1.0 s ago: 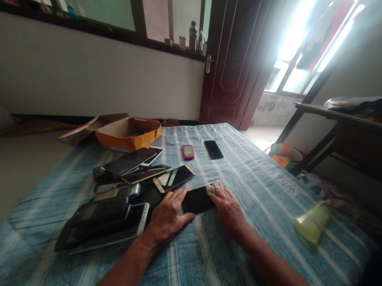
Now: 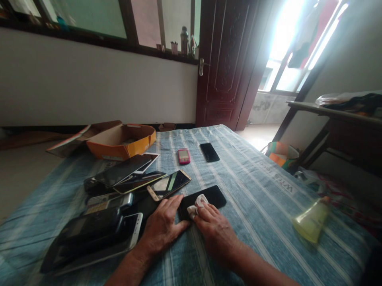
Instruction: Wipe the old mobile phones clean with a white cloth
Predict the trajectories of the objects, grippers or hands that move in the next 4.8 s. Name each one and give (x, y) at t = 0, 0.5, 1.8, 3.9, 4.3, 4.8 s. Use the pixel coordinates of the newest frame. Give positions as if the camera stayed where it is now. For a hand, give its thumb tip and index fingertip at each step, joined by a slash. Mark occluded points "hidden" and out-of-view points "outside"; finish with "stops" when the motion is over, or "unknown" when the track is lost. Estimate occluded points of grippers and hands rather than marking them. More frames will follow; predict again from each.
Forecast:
black smartphone: (204, 201) (200, 204) (213, 199) (221, 149) stops
white cloth: (198, 205) (220, 197) (238, 182) (244, 180) stops
left hand: (185, 219)/(184, 198) (187, 222)/(185, 198) (201, 220)/(198, 194) (233, 160)/(232, 157) (232, 161)/(230, 158) (230, 161)/(229, 156)
right hand: (199, 226)/(190, 214) (226, 212)/(212, 201) (242, 181)/(236, 174) (248, 178)/(244, 172) stops

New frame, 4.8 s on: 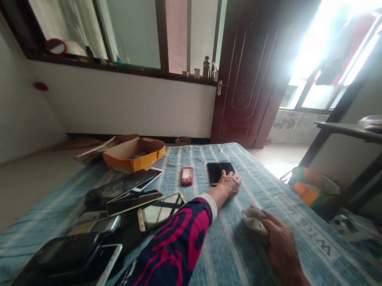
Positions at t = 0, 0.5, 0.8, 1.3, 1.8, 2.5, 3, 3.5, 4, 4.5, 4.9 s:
pink keypad phone: (187, 176) (187, 180) (191, 173) (192, 174) (198, 256) (170, 284) (176, 276) (191, 261) (180, 272) (188, 264) (178, 274)
white cloth: (254, 220) (253, 220) (252, 221) (251, 220) (247, 224) (193, 247) (201, 241) (187, 253) (202, 236) (191, 249) (202, 241)
left hand: (242, 188)/(241, 180) (195, 173)/(193, 168) (192, 175)/(187, 171) (195, 176)/(191, 171) (192, 271)/(202, 235) outside/(178, 246) outside/(181, 262) (174, 284)/(178, 265) (180, 283)/(180, 260) (174, 282)/(179, 261) (179, 282)/(179, 261)
right hand: (260, 218)/(255, 209) (258, 219)/(254, 209) (258, 219)/(254, 209) (258, 220)/(253, 209) (255, 222)/(250, 211) (197, 277)/(180, 267) (202, 266)/(190, 251) outside/(169, 275) (200, 262)/(188, 245) (185, 284)/(174, 267) (200, 269)/(188, 250)

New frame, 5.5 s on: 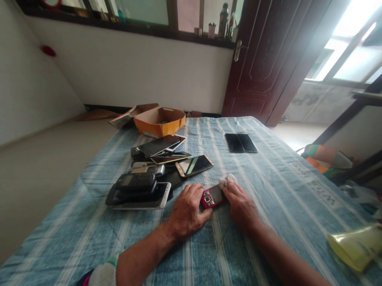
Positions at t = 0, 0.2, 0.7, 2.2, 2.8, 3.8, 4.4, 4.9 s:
pink keypad phone: (213, 196) (215, 195) (208, 198) (215, 195) (217, 194) (225, 192) (229, 191) (213, 196)
white cloth: (227, 181) (231, 180) (218, 186) (228, 178) (228, 179) (219, 186) (216, 189) (221, 186)
left hand: (209, 208)/(207, 194) (210, 209)/(205, 193) (209, 204)/(206, 195) (209, 205)/(207, 191) (206, 202)/(208, 191) (213, 200)/(211, 193) (211, 200)/(209, 194) (214, 202)/(212, 199)
right hand: (229, 195)/(218, 185) (236, 192)/(224, 184) (216, 203)/(207, 195) (234, 191)/(221, 181) (236, 190)/(222, 183) (215, 200)/(210, 200) (211, 206)/(204, 204) (222, 199)/(213, 195)

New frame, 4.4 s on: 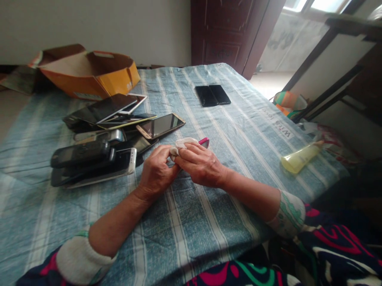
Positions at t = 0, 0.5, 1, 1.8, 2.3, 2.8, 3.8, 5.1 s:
pink keypad phone: (198, 146) (183, 154) (188, 152) (183, 155) (178, 157) (186, 154) (189, 148) (173, 153)
white cloth: (183, 146) (188, 142) (200, 135) (194, 140) (186, 146) (197, 139) (185, 143) (182, 142)
left hand: (181, 158)/(178, 154) (184, 159)/(182, 157) (181, 159)/(180, 159) (181, 159)/(182, 159) (180, 158)/(181, 161) (181, 159)/(182, 159) (173, 156)/(176, 155) (172, 155)/(174, 155)
right hand: (179, 163)/(173, 163) (190, 153)/(181, 153) (206, 141)/(196, 140) (198, 152)/(188, 147) (189, 160)/(179, 160) (199, 147)/(192, 145) (183, 162)/(174, 156) (182, 159)/(172, 153)

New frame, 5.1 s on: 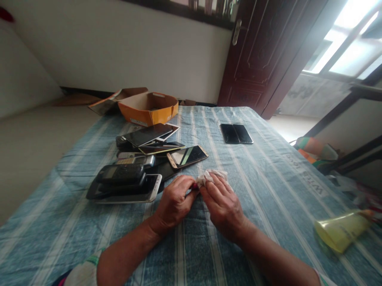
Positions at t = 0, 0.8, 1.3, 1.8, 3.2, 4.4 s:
pink keypad phone: (198, 186) (207, 183) (207, 182) (197, 185) (200, 185) (207, 182)
white cloth: (209, 177) (224, 170) (224, 168) hidden (200, 184) hidden
right hand: (206, 195)/(198, 186) (229, 180)/(218, 174) (234, 175)/(224, 171) unknown

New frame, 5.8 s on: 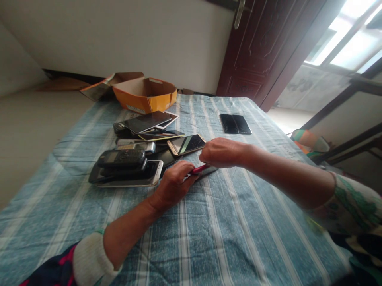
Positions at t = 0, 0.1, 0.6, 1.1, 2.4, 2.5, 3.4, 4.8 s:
pink keypad phone: (204, 170) (205, 170) (207, 169) (204, 170) (198, 173) (197, 173) stops
white cloth: hidden hidden (222, 158) (230, 167) (206, 162) (206, 164) (212, 173) (204, 165)
right hand: (208, 160)/(209, 165) (214, 158)/(214, 163) (229, 155)/(229, 159) (225, 159)/(222, 161) (207, 170)/(197, 174) (205, 171)/(195, 176) (222, 160)/(221, 157) (203, 174)/(198, 174)

